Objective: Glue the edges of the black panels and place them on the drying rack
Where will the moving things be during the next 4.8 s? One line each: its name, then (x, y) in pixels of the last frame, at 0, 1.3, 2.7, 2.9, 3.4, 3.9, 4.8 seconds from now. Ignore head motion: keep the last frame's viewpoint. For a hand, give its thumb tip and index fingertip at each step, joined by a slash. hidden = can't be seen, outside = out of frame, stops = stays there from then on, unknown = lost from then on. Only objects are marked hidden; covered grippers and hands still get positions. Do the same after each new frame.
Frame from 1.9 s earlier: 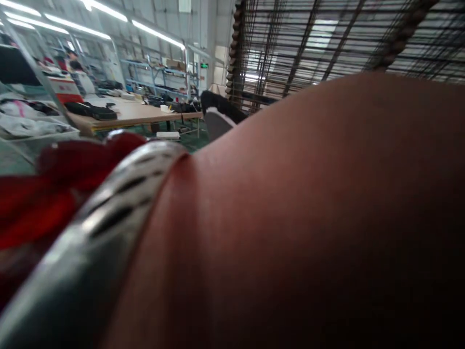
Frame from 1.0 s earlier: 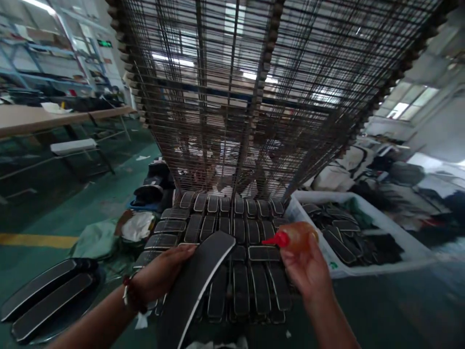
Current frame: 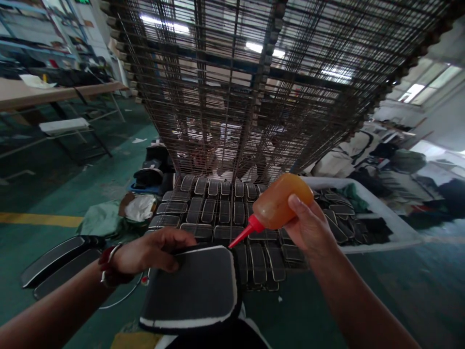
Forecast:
black panel with white edging: (193, 288) (201, 236) (194, 267) (195, 265) (202, 251) (203, 249) (188, 256)
amber glue bottle with red nozzle: (280, 203) (281, 208) (277, 219) (277, 225) (288, 211) (283, 214) (262, 234)
left hand: (178, 275)/(196, 264) (183, 241)/(197, 232) (179, 260)/(196, 251) (180, 258)/(194, 249) (193, 246)/(199, 235) (199, 242)/(202, 230) (196, 235)/(196, 226)
right hand: (291, 194)/(283, 179) (290, 200)/(285, 187) (284, 210)/(281, 206) (286, 216)/(282, 213) (297, 206)/(294, 202) (290, 207)/(289, 205) (267, 233)/(272, 215)

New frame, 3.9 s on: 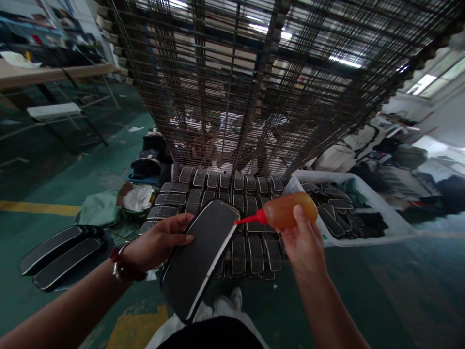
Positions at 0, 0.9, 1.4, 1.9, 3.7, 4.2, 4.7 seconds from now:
black panel with white edging: (200, 255) (183, 261) (168, 259) (163, 244) (113, 241) (154, 232) (154, 232)
amber glue bottle with red nozzle: (288, 211) (264, 233) (257, 246) (259, 239) hidden hidden hidden
left hand: (196, 240)/(200, 227) (194, 232)/(193, 222) (181, 226)/(179, 217) (167, 221)/(170, 215) (128, 232)/(147, 214) unknown
right hand: (297, 204)/(295, 202) (271, 233)/(276, 212) (261, 256)/(270, 216) (267, 246)/(270, 213) unknown

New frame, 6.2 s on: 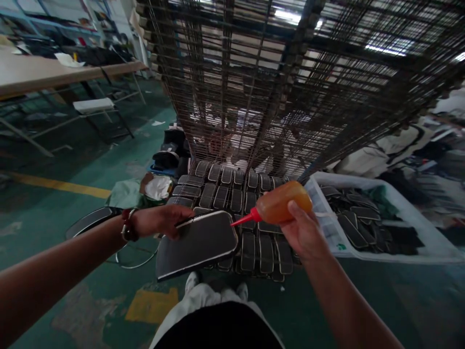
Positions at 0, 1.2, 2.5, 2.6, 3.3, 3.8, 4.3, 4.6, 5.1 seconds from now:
black panel with white edging: (198, 243) (202, 235) (198, 237) (198, 236) (193, 224) (211, 235) (199, 226) (205, 216) (279, 213)
amber glue bottle with red nozzle: (282, 205) (290, 214) (270, 245) (271, 247) (260, 250) (262, 210) (265, 217) (250, 237) (311, 228)
left hand: (178, 242)/(199, 232) (193, 235)/(209, 221) (203, 224)/(212, 216) (203, 222)/(211, 215) (195, 214)/(201, 208) (213, 232)/(221, 217) (204, 227)/(215, 214) (206, 222)/(218, 211) (268, 222)/(271, 215)
right hand: (290, 201)/(289, 187) (298, 210)/(298, 205) (276, 255)/(281, 224) (275, 260)/(280, 225) (269, 250)/(269, 229) (266, 210)/(272, 201) (264, 225)/(278, 207) (260, 234)/(262, 225) (319, 226)/(321, 226)

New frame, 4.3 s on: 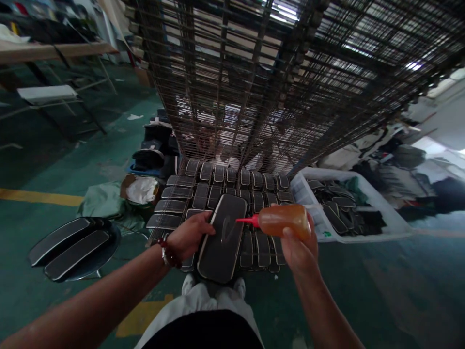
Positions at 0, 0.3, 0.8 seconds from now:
black panel with white edging: (222, 238) (222, 229) (275, 220)
amber glue bottle with red nozzle: (283, 220) (266, 240) (314, 223)
left hand: (218, 235)/(226, 220) (218, 228)/(226, 215) (275, 221)/(275, 214)
right hand: (285, 229)/(294, 209) (278, 237)/(274, 226) (322, 222)/(322, 221)

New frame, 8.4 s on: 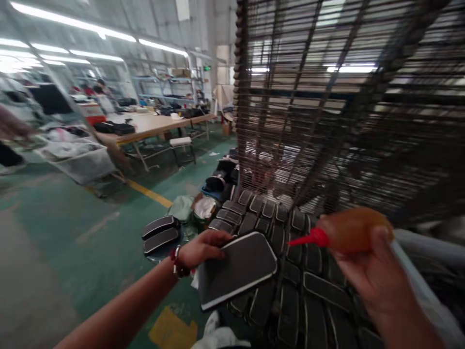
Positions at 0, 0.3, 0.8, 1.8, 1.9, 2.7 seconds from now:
amber glue bottle with red nozzle: (352, 232) (345, 225) (341, 227) (357, 250) (359, 250) (363, 247)
black panel with white edging: (237, 268) (240, 276) (243, 277) (244, 266) stops
left hand: (223, 261)/(236, 247) (229, 263)/(246, 257) (233, 261)/(249, 258) (232, 251)/(245, 244) (233, 249)/(245, 242) (240, 250)/(245, 238)
right hand: (379, 225)/(356, 213) (362, 217)/(348, 210) (357, 220)/(343, 219) (376, 243)/(362, 235) (379, 244)/(364, 237) (379, 243)/(369, 238)

